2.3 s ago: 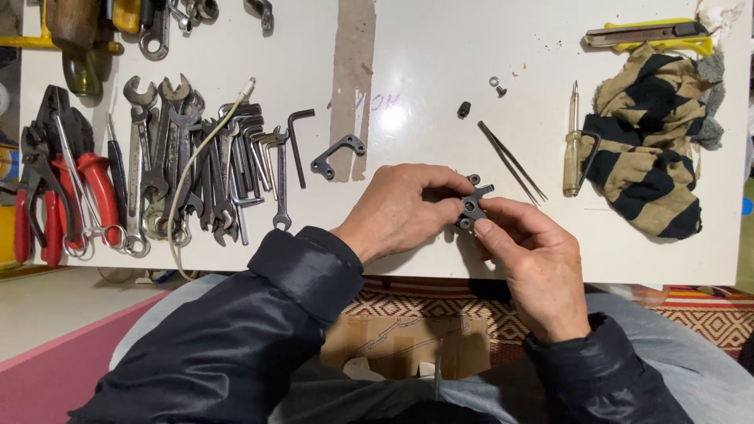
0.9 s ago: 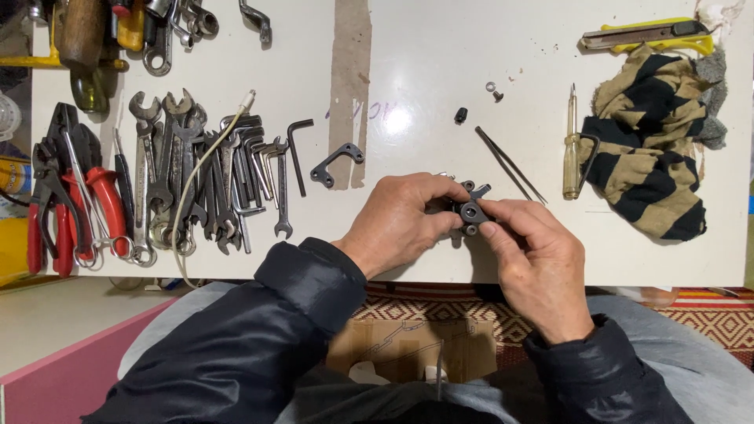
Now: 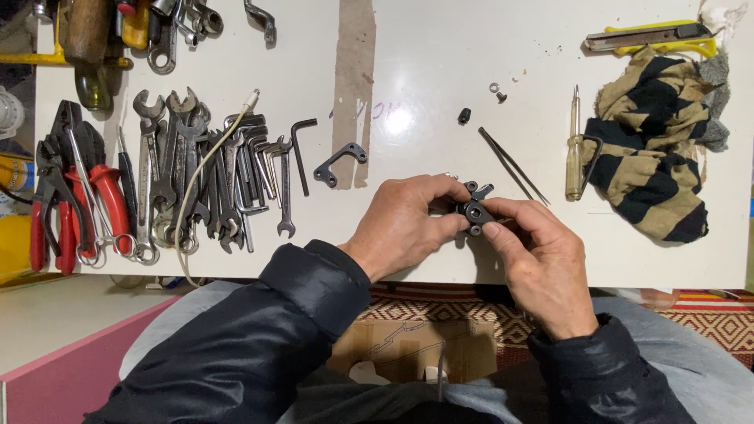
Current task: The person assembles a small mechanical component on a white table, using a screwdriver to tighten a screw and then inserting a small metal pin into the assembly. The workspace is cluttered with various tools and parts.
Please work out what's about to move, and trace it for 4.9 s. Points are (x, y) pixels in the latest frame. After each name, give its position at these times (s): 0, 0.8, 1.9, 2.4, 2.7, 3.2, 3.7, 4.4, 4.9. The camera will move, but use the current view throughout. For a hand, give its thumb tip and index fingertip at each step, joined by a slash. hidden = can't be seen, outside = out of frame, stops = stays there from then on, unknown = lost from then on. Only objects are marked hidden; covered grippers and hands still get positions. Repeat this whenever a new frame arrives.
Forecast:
left hand: (460, 222)/(466, 199) (457, 222)/(462, 205) (461, 224)/(467, 209) (464, 220)/(464, 214) (471, 220)/(466, 217) (465, 222)/(465, 206) (465, 220)/(468, 199) (465, 217)/(465, 209) (467, 220)/(465, 215)
right hand: (489, 227)/(485, 208) (487, 224)/(482, 209) (485, 229)/(486, 214) (489, 230)/(485, 220) (488, 228)/(482, 219) (484, 227)/(482, 212) (485, 224)/(485, 217) (486, 227)/(487, 239) (482, 225)/(494, 215)

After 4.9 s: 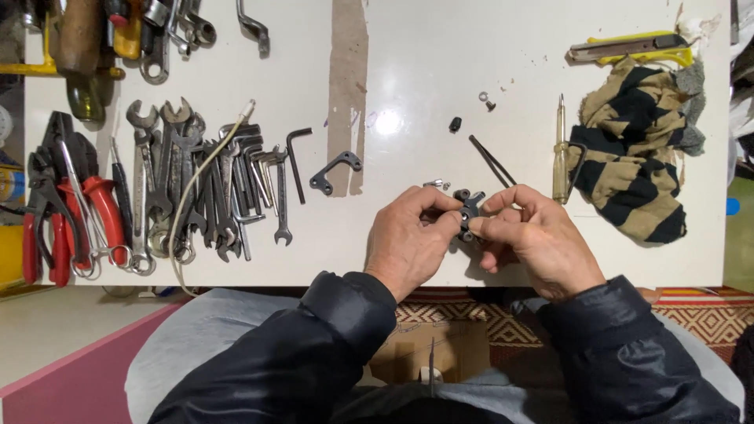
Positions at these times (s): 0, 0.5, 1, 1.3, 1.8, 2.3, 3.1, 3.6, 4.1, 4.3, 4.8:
left hand: (459, 217)/(457, 212) (461, 219)/(460, 188) (459, 217)/(462, 189) (457, 216)/(463, 192) (459, 217)/(461, 192) (458, 219)/(463, 192) (464, 237)/(466, 194) (456, 232)/(472, 197) (459, 232)/(472, 200) (457, 232)/(463, 187) (454, 228)/(466, 184)

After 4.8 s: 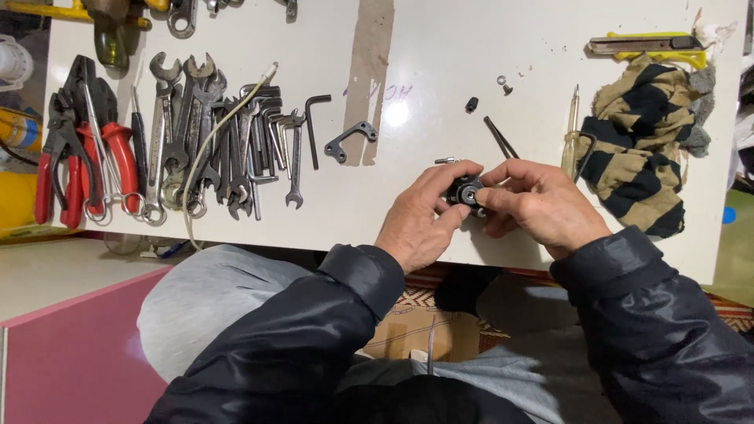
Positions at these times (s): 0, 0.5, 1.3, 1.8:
left hand: (461, 207)/(476, 165) (466, 211)/(478, 164) (466, 211)/(477, 160) (460, 206)/(475, 183)

